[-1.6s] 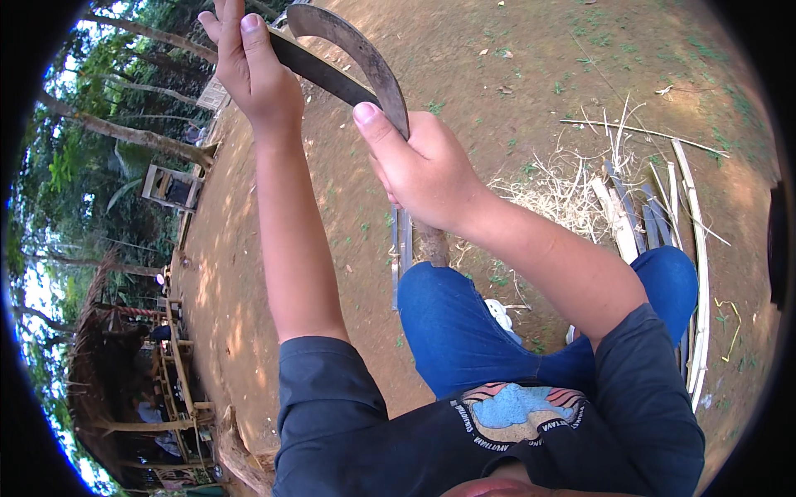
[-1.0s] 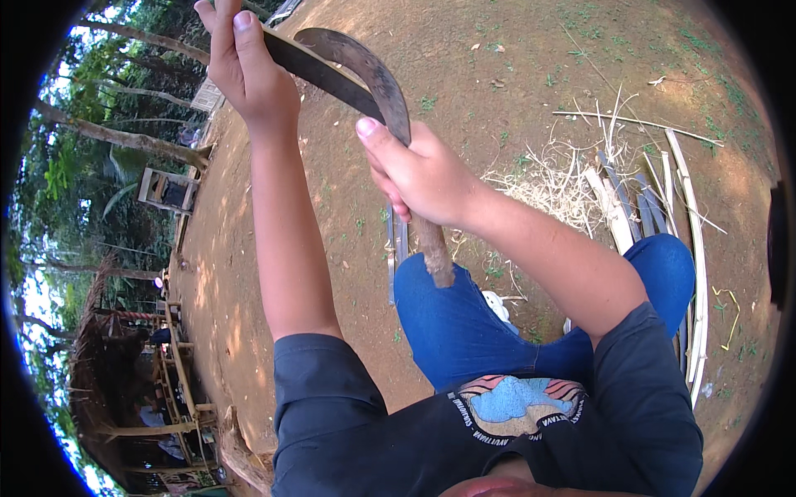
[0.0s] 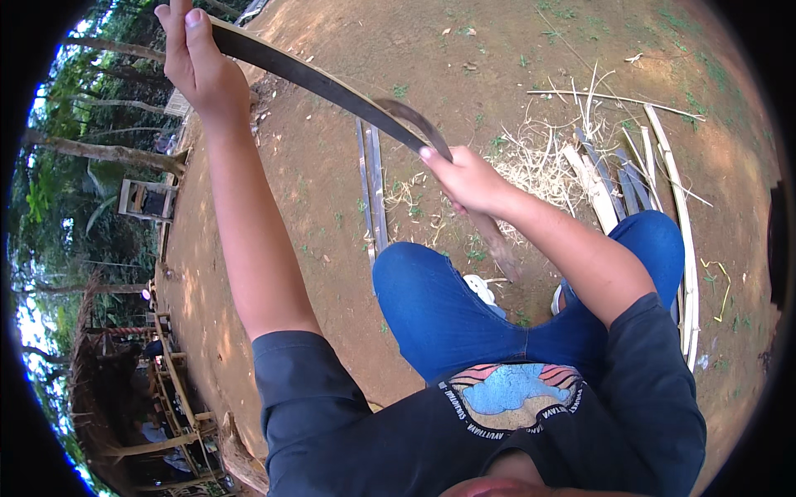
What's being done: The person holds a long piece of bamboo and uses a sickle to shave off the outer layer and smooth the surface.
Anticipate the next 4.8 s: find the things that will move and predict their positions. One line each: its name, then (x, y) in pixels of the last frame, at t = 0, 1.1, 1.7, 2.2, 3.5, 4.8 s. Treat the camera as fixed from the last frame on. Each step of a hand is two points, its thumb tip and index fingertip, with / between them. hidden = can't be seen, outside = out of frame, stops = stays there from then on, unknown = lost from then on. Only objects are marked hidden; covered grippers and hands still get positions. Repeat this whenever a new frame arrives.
long bamboo strip: (342, 94) (342, 94) (367, 105) (348, 86) (399, 43) (426, 43)
sickle with wooden handle: (445, 157) (445, 161) (487, 176) (418, 52) (477, 31) outside
left hand: (191, 2)/outside (188, 1)/outside (194, 0)/outside outside unknown
right hand: (419, 147)/(441, 183) (415, 145)/(437, 180) (469, 166)/(480, 192) (356, 85)/(363, 74) (400, 31)/(405, 36) outside

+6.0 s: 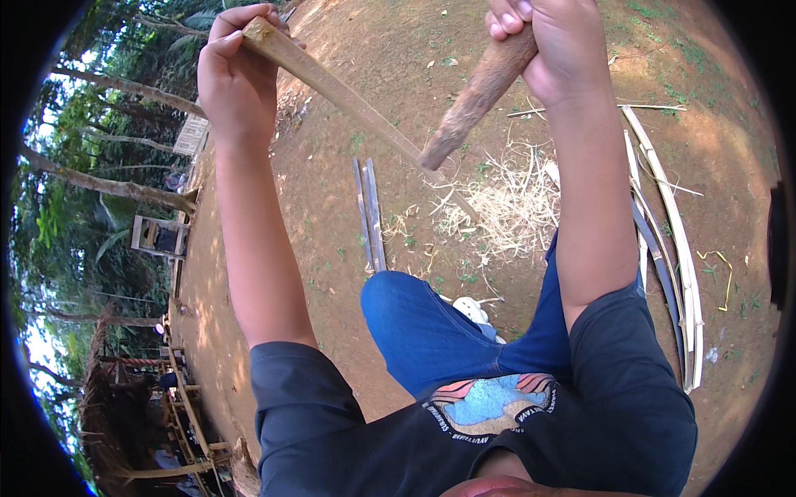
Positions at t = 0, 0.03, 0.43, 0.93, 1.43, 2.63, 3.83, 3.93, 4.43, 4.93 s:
long bamboo strip: (361, 112) (359, 116) (370, 112) (345, 123) (333, 153) (334, 183) stops
sickle with wooden handle: (535, 31) (534, 35) (421, 55) (524, 44) (407, 155) (412, 212) (361, 223) (387, 210) (398, 214) (412, 215)
left hand: (232, 38)/(264, 8) (224, 46)/(256, 13) (240, 28)/outside (210, 56)/(236, 32) (189, 101)/(207, 81) (161, 156)/(170, 145) (159, 143)/(163, 135) (154, 138)/(161, 130) (142, 151)/(148, 142) (144, 143)/(150, 131)
right hand: outside outside (356, 75)/(369, 75) outside (379, 151)/(405, 172) (403, 233)/(410, 240) (368, 238)/(389, 238) (395, 234)/(412, 235) (406, 232)/(420, 236) (421, 238)/(430, 241)

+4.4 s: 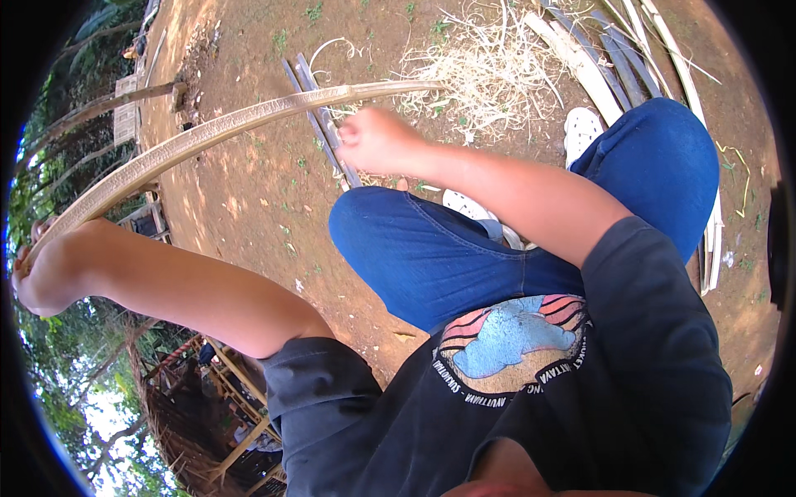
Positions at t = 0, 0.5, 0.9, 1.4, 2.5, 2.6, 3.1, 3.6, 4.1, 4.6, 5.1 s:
long bamboo strip: (236, 121) (238, 117) (212, 137) (204, 147) (188, 150) (183, 140) (126, 185) (152, 175) (148, 156) (131, 160) (134, 154)
sickle with wooden handle: (336, 127) (359, 114) (325, 130) (311, 144) (304, 148) (368, 111) (226, 161) (279, 140) (383, 105) (375, 96) (380, 85)
left hand: (30, 273)/(28, 259) (25, 271)/(23, 248) (36, 272)/(36, 259) (34, 289)/(42, 271) (33, 242)/(38, 237) (26, 233)/(33, 222) (36, 240)/(34, 207) (33, 249)/(34, 227) unknown
right hand: (354, 146)/(376, 147) (380, 141)/(393, 141) (340, 154)/(361, 149) (309, 180)/(335, 164) (320, 167)/(349, 153) (368, 139)/(384, 133) (230, 192)/(253, 174) (275, 169)/(299, 156) (373, 130)/(390, 126) (362, 122)/(379, 114) (371, 116)/(392, 107)

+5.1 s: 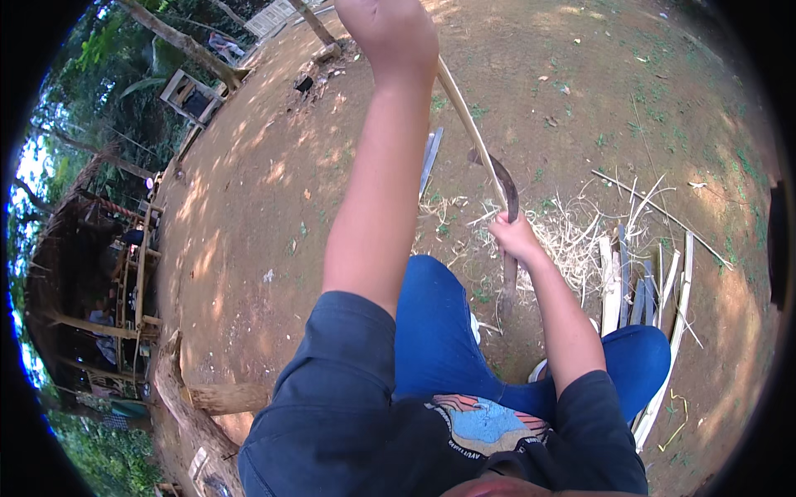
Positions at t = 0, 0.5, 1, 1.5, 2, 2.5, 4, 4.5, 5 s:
long bamboo strip: (461, 108) (483, 105) (469, 100) (479, 108) (482, 128) (506, 124) (484, 114) (494, 109) (497, 103)
sickle with wooden handle: (512, 215) (526, 239) (517, 230) (505, 173) (515, 201) (519, 215) (513, 190) (514, 216) (519, 233)
right hand: (488, 227)/(507, 234) (504, 247)/(514, 253) (495, 238)/(505, 244) (462, 185)/(495, 201) (484, 209)/(510, 223) (496, 217)/(512, 228) (478, 196)/(505, 211) (488, 222)/(507, 233) (498, 236)/(511, 243)

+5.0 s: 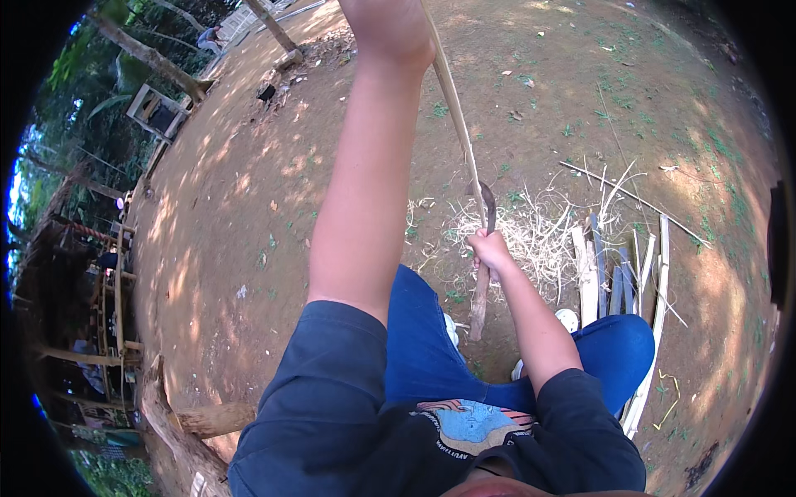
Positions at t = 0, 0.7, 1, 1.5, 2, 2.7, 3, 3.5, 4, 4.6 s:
long bamboo strip: (454, 107) (432, 119) (412, 132) (398, 126) (402, 118) (527, 136) (540, 164) (433, 219) (288, 191) (353, 165)
sickle with wooden handle: (489, 232) (501, 254) (502, 275) (509, 274) (530, 241) (563, 156) (625, 154) (609, 205) (566, 241) (491, 265)
left hand: outside outside outside outside outside (385, 127)/(448, 117) (475, 230)/(487, 239) (404, 195)/(430, 181) (307, 165)/(332, 187) (250, 108)/(290, 136)
right hand: (467, 237)/(481, 243) (483, 257)/(489, 262) (500, 261)/(500, 255) (507, 272)/(503, 279) (522, 233)/(518, 247) (511, 141)/(522, 144) (587, 118)/(584, 132) (604, 182)/(587, 191) (561, 227)/(550, 236) (474, 261)/(481, 278)

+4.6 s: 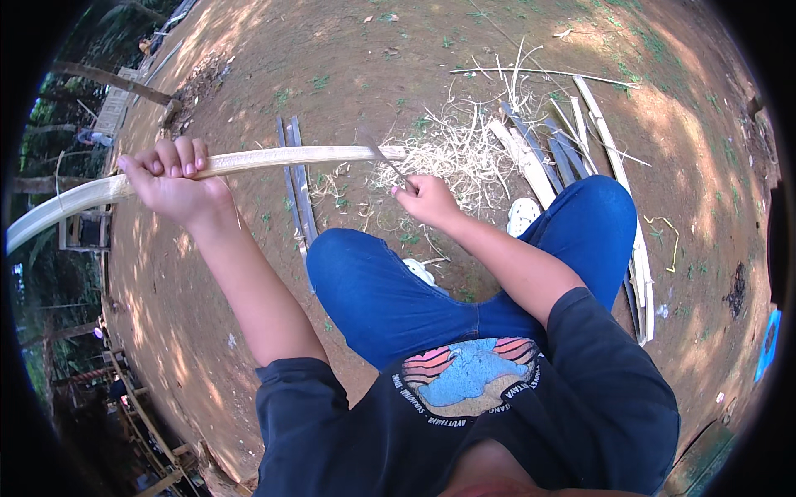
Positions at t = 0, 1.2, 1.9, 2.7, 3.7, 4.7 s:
long bamboo strip: (218, 164) (158, 181) (189, 182) (158, 207) (205, 149) (206, 196)
sickle with wooden handle: (412, 188) (435, 186) (397, 189) (433, 159) (446, 154) (439, 188)
left hand: (116, 170)/(154, 172) (52, 222)/(80, 228) (92, 196)/(123, 197) (123, 190)/(151, 207) (243, 132)/(252, 149) (85, 237)/(130, 246)
right hand: (394, 192)/(410, 205) (423, 183)/(430, 201) (381, 189)/(394, 211) (413, 151)/(420, 176) (428, 147)/(434, 172) (427, 198)/(429, 204)

